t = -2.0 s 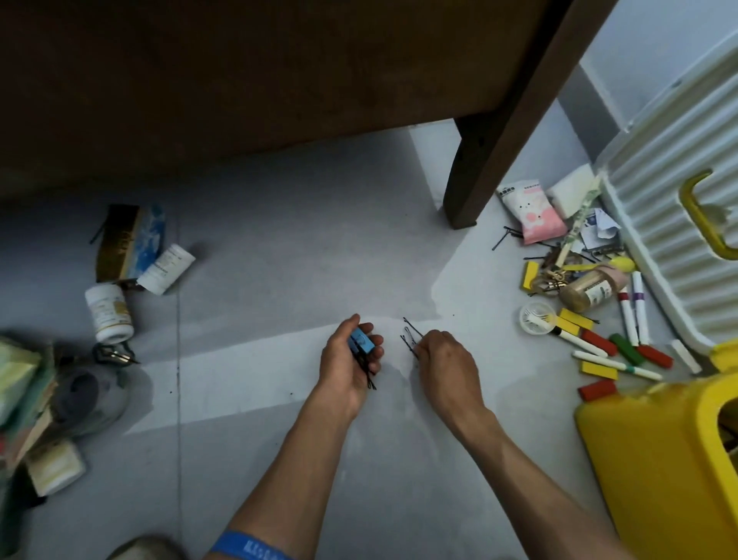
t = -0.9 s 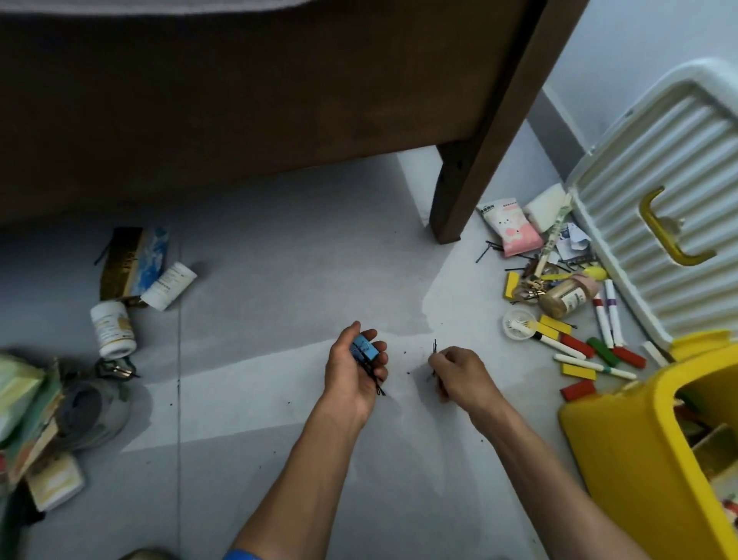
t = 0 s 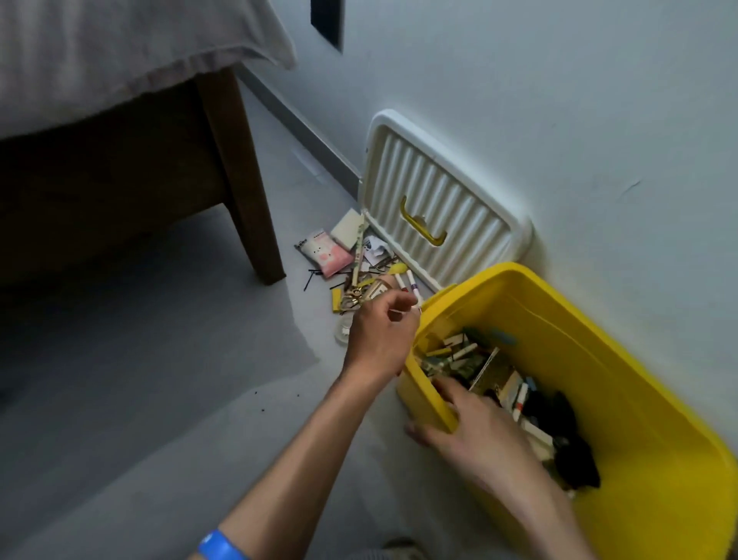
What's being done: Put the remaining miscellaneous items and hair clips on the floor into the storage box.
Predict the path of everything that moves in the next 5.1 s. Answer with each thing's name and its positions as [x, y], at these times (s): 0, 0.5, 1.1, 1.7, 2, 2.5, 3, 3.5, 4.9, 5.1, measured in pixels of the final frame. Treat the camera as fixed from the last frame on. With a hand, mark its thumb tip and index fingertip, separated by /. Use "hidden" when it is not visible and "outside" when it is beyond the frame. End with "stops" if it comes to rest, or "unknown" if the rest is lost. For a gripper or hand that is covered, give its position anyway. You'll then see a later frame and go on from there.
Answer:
yellow storage box: [571, 410] [488, 375] [240, 336] [135, 369] [123, 382] stops
white markers with yellow block: [384, 334] [384, 334] [384, 334] [384, 334] [384, 334] [385, 338] [386, 362] [372, 373] [235, 313] [235, 313]
green and white blocks: [406, 325] [406, 325] [406, 325] [406, 325] [406, 325] [406, 325] hidden hidden [415, 355] [421, 351]
left hand: [414, 307]/[417, 303] [342, 291]/[345, 289] outside [274, 319]/[274, 293] [367, 362]/[363, 328] [373, 354]/[371, 316] [375, 349]/[375, 326] [379, 337]/[364, 317] [365, 359]/[370, 343] [358, 368]/[362, 355]
right hand: [408, 417]/[427, 377] [403, 457]/[372, 426] [149, 474]/[96, 477] [266, 421]/[255, 389] [399, 392]/[396, 349] [380, 362]/[396, 324] [387, 358]/[398, 350] [389, 363]/[392, 366] [416, 362]/[422, 359] [422, 353]/[427, 360]

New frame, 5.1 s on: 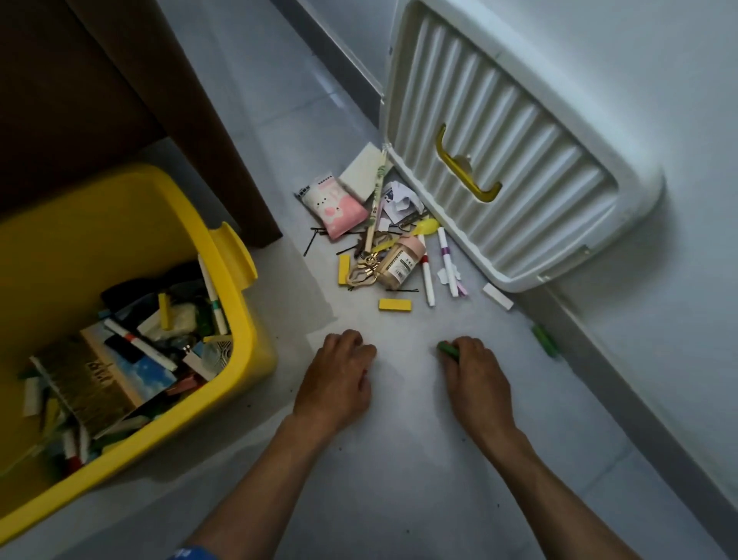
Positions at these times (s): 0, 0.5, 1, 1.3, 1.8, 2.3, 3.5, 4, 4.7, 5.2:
white box lid with yellow handle: [507, 144] [507, 144] [507, 144] [507, 144] [507, 144] [389, 213] [476, 155] stops
green and white blocks: [449, 350] [519, 341] [487, 306] [465, 329] [181, 324] hidden hidden hidden hidden hidden
red and yellow blocks: hidden [370, 383] [405, 323] [403, 333] [169, 305] hidden hidden hidden hidden hidden
toothpick jar with pink lid: [400, 262] [400, 262] [400, 262] [400, 262] hidden hidden [351, 220] [135, 370] stops
yellow plastic spoon: [424, 227] [424, 227] [424, 227] [424, 227] [424, 227] [424, 227] [424, 227] [424, 227] [378, 252] [355, 276]
pair of white markers with red and purple bands: [437, 268] [437, 268] [437, 268] [437, 268] hidden hidden hidden [416, 272] [396, 303] [400, 325]
left hand: [364, 365]/[371, 346] [371, 385]/[367, 375] [394, 332]/[401, 310] [410, 334]/[402, 317] [141, 318]/[128, 288] [228, 311]/[233, 273] [343, 361]/[358, 350] [340, 340]/[340, 305] [363, 304]/[368, 276] [346, 347]/[353, 335]
right hand: [450, 349]/[456, 357] [523, 364]/[529, 342] [501, 321]/[498, 303] [466, 338]/[464, 319] [213, 320]/[182, 276] [374, 316]/[373, 277] [267, 235]/[319, 173] [404, 293]/[416, 275] [429, 313]/[425, 301] [418, 339]/[421, 342]

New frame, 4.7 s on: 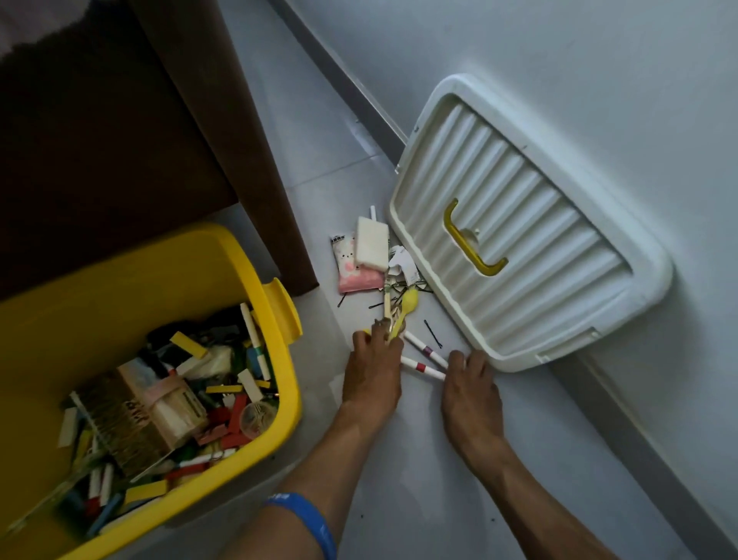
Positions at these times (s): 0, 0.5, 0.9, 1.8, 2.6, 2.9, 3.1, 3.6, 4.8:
yellow plastic spoon: [407, 305] [383, 332] [188, 212] [205, 377] stops
pair of white markers with red and purple bands: [424, 359] [427, 383] [415, 276] [242, 359] [242, 359] [242, 359] [242, 359] hidden hidden
white pad with tissue pack and marker: [371, 244] [371, 244] [371, 244] [375, 243] [381, 373] [384, 376] [388, 364] [286, 239] [205, 338]
left hand: [393, 360]/[399, 331] [377, 406]/[386, 394] [173, 370]/[169, 356] [380, 369]/[393, 328] [370, 396]/[348, 360] [369, 396]/[333, 374] [377, 392]/[365, 377] [81, 363]/[49, 286] [340, 470]/[323, 425]
right hand: [459, 374]/[455, 361] [448, 401]/[450, 404] [336, 344]/[317, 351] [364, 290]/[374, 249] [377, 427]/[385, 365] [385, 389]/[412, 360] [383, 392]/[392, 375] [152, 367]/[197, 292] [364, 394]/[359, 358]

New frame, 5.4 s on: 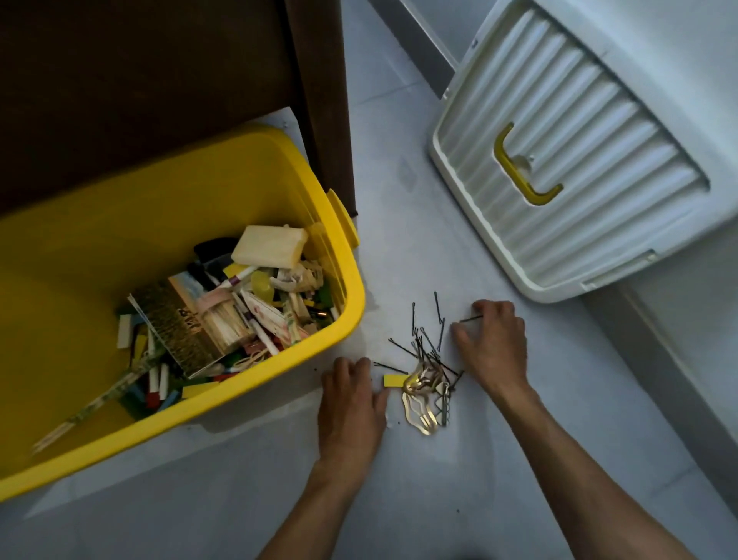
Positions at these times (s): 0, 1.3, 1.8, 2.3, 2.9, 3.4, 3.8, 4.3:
gold hair clips: [423, 402] [412, 353] [372, 255] [257, 286] stops
bunch of black bobby pins: [424, 341] [424, 341] [424, 341] [424, 341] [442, 378] [453, 395] [447, 391] [436, 391]
left hand: [382, 385]/[370, 363] [363, 390]/[374, 378] [351, 382]/[361, 373] [383, 371]/[389, 350] [424, 381]/[424, 384] [449, 423]/[440, 361] [441, 389]/[426, 379] [418, 393]/[425, 384]
right hand: [461, 325]/[472, 310] [428, 353]/[439, 354] [339, 264]/[348, 275] [428, 296]/[412, 274] [456, 362]/[459, 366] [472, 421]/[484, 380] [457, 416]/[455, 379] [464, 400]/[458, 403]

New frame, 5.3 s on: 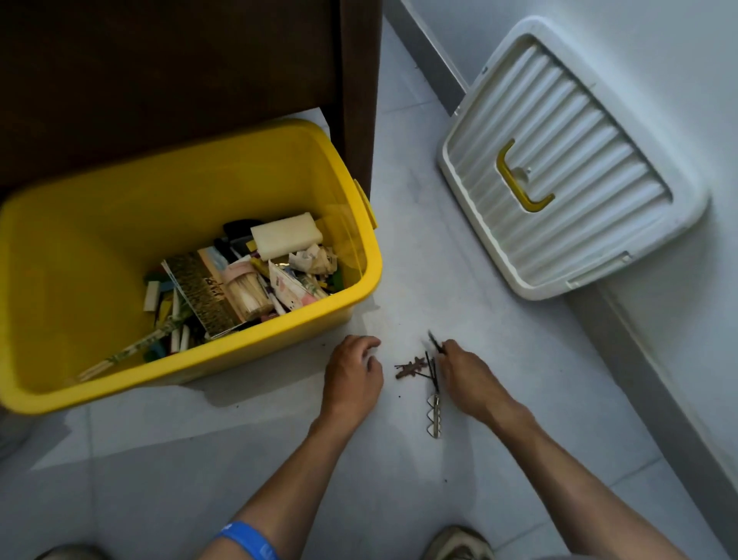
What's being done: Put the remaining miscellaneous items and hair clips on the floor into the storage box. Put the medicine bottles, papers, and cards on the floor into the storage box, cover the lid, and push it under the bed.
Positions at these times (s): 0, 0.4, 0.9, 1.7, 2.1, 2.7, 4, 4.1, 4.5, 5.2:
yellow storage box: [190, 266] [190, 266] [190, 266] [190, 266] [190, 266] [190, 266] [304, 268] [308, 263] [345, 251] [345, 251]
brown star hair clip: [409, 368] [409, 368] [420, 367] [413, 320] [374, 284] [316, 230] stops
few black bobby pins: [432, 372] [432, 372] [431, 365] [436, 327] hidden hidden hidden hidden hidden hidden
left hand: [369, 354]/[377, 338] [369, 365]/[376, 353] [404, 373]/[406, 368] [415, 328]/[419, 330] [312, 206]/[286, 173] [413, 398]/[406, 386] [283, 219]/[277, 202] [292, 220]/[286, 202] [38, 243]/[30, 219] outside
right hand: [442, 352]/[445, 361] [318, 222]/[334, 239] [435, 380]/[441, 398] [437, 345]/[440, 347] [373, 241]/[367, 242] [437, 406]/[446, 411] [342, 348]/[340, 336] [331, 362]/[326, 324] [90, 390]/[99, 341] outside

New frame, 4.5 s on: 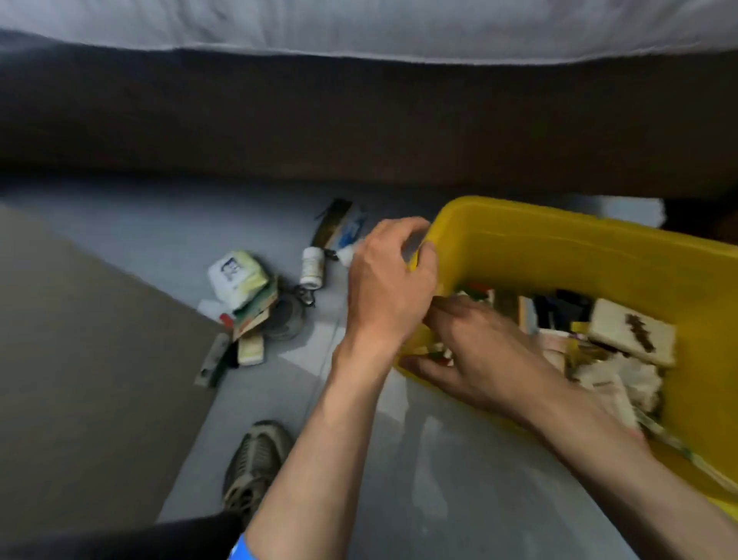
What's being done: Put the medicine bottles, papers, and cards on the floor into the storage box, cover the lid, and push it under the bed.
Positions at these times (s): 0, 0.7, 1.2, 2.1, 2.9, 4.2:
wide white medicine bottle: [312, 267] [312, 267] [311, 253] [411, 240] hidden [420, 312]
slim white medicine bottle: [347, 254] [347, 254] [346, 254] [472, 234] hidden [427, 288]
wipes pack with stack of papers: [244, 289] [244, 289] [244, 289] [244, 289] [249, 286] [486, 321]
left hand: [427, 244]/[426, 223] [303, 285]/[296, 258] [322, 282]/[323, 256] [423, 236]/[419, 207] [247, 273]/[228, 287] [377, 249]/[365, 224]
right hand: [403, 361]/[410, 323] [323, 277]/[328, 223] [360, 257]/[341, 219] [446, 253]/[476, 213] [257, 290]/[278, 296] [469, 268]/[522, 225]

